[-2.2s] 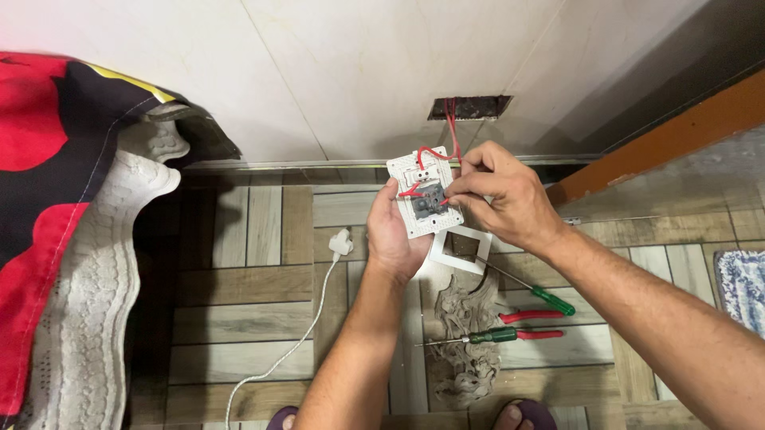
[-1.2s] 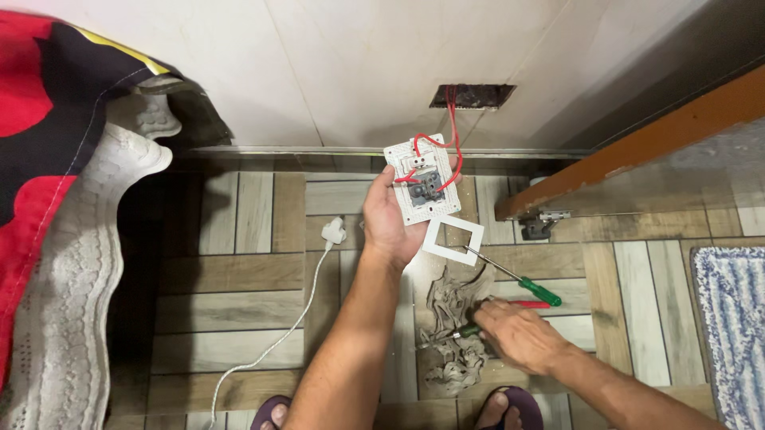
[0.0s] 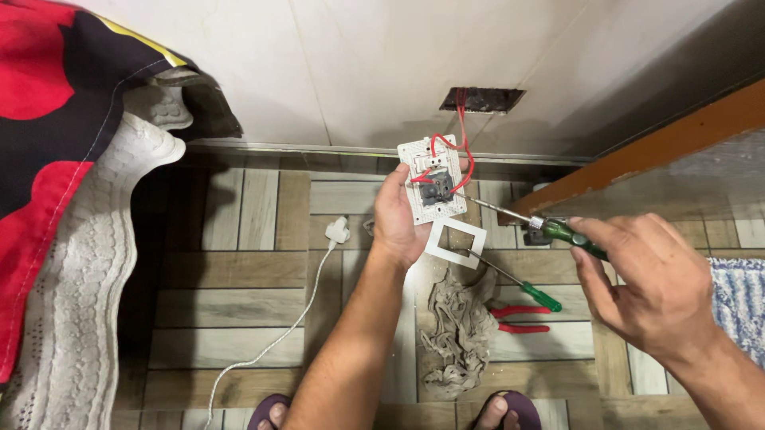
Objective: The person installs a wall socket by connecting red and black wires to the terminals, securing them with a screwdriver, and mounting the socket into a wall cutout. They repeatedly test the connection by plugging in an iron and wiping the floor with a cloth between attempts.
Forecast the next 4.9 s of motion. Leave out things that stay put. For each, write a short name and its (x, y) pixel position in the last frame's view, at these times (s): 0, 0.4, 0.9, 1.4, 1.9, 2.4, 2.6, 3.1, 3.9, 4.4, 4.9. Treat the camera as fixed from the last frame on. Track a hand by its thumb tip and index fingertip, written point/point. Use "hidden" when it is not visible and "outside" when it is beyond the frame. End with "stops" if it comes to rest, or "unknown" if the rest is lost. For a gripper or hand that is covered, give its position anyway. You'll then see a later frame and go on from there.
screwdriver with dark green handle and metal collar: (537, 222) (525, 221) (525, 221) (518, 221) (518, 218) (523, 220) stops
right hand: (577, 246)/(578, 220) (562, 248)/(566, 222) (561, 245)/(566, 220) (557, 245)/(554, 221) (549, 241)/(555, 217) (550, 232)/(570, 220) (554, 233)/(564, 216) (551, 239)/(563, 215) (542, 242)/(562, 229) (546, 235)/(557, 223) (547, 241)/(565, 218)

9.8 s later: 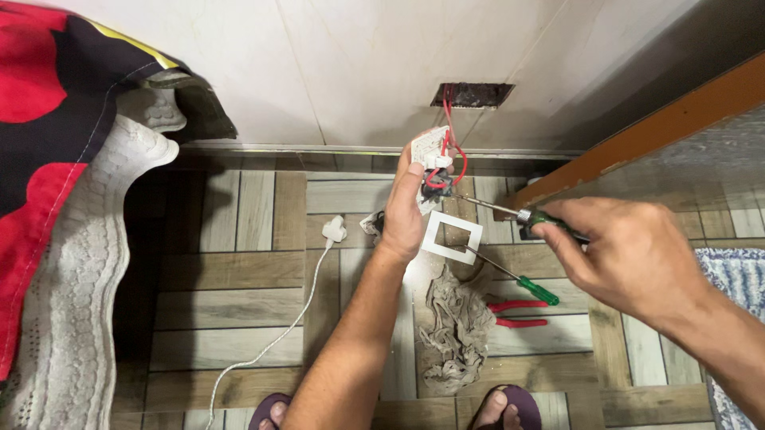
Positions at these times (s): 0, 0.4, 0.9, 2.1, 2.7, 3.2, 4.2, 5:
white socket plate with red wires: (433, 171) (428, 173) (429, 170) (435, 170) (437, 171) (434, 175) (440, 179) (460, 167)
screwdriver with dark green handle and metal collar: (525, 216) (527, 213) (524, 213) (529, 210) (530, 211) (533, 209) (498, 324) (504, 330)
left hand: (416, 160)/(437, 133) (410, 165)/(428, 136) (413, 164)/(429, 134) (418, 166)/(436, 135) (420, 168)/(437, 135) (415, 166)/(435, 137) (413, 163)/(424, 129) (448, 153)/(436, 125)
right hand: (533, 229)/(542, 214) (535, 221)/(542, 201) (534, 221)/(540, 209) (535, 210)/(549, 211) (540, 210)/(553, 213) (548, 212)/(563, 208) (521, 341)/(508, 317) (483, 241)/(499, 211)

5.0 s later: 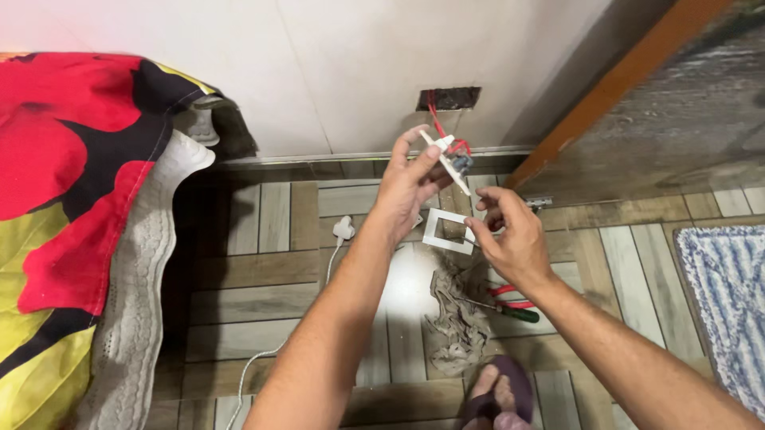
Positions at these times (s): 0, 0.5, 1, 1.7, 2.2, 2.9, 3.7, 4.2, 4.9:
white socket plate with red wires: (447, 161) (472, 143) (469, 148) (449, 156) (452, 156) (452, 156) (443, 168) (437, 170) (427, 175)
left hand: (434, 149)/(426, 129) (420, 143)/(422, 129) (428, 151)/(426, 147) (414, 148)/(433, 124) (433, 154)/(442, 133) (434, 158)/(434, 138) (428, 164)/(423, 162) (416, 179)/(395, 167) (426, 195)/(427, 177)
right hand: (469, 220)/(480, 193) (497, 164)/(497, 161) (493, 156)/(495, 151) (484, 172)/(476, 159) (481, 169)/(476, 159) (484, 172)/(477, 159) (471, 188)/(467, 177) (469, 188)/(464, 178) (492, 295)/(494, 283)

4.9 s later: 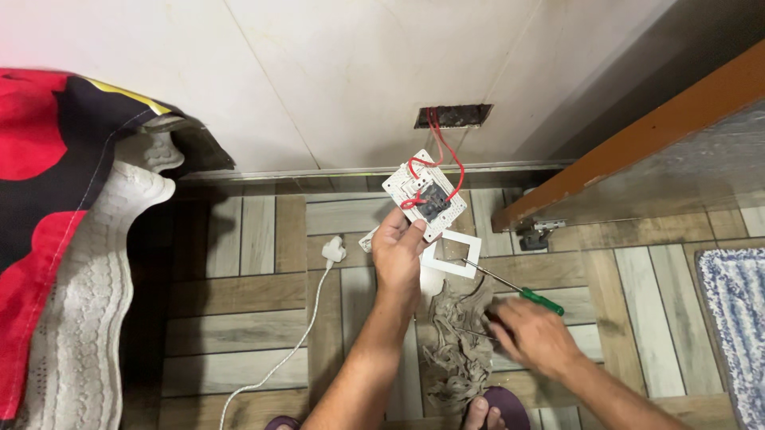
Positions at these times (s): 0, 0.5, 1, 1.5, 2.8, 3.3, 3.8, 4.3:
screwdriver with dark green handle and metal collar: (494, 339) (506, 339) (518, 286) (489, 240) (445, 207) (430, 208) (435, 204) (426, 206)
left hand: (423, 220)/(424, 197) (422, 218)/(421, 191) (416, 213)/(424, 195) (414, 212)/(418, 191) (417, 213)/(422, 195) (417, 212)/(422, 195) (417, 212)/(420, 192) (409, 196)/(421, 192)
right hand: (494, 326)/(497, 311) (527, 353)/(516, 331) (534, 306)/(527, 287) (566, 247)/(547, 210) (520, 213)/(520, 193) (516, 214)/(511, 195) (515, 207)/(513, 188) (516, 210)/(505, 184)

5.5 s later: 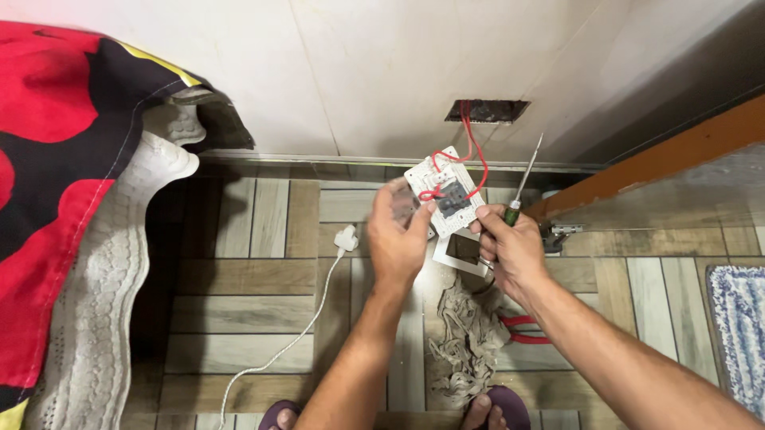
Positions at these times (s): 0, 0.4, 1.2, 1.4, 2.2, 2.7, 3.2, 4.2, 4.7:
screwdriver with dark green handle and metal collar: (516, 202) (517, 199) (522, 200) (521, 201) (523, 201) (523, 197) (520, 200) (519, 201) (546, 219)
left hand: (428, 203)/(419, 183) (435, 196)/(434, 192) (438, 197)/(440, 196) (438, 196)/(440, 194) (441, 199)/(427, 194) (445, 209)/(437, 205) (442, 204)/(433, 200) (445, 205)/(435, 204) (445, 200)/(431, 197)
right hand: (482, 209)/(480, 217) (482, 211)/(481, 216) (488, 216)/(488, 219) (488, 217)/(487, 221) (491, 215)/(490, 219) (491, 214)/(490, 217) (487, 214)/(488, 218) (487, 214)/(486, 218) (554, 241)/(552, 218)

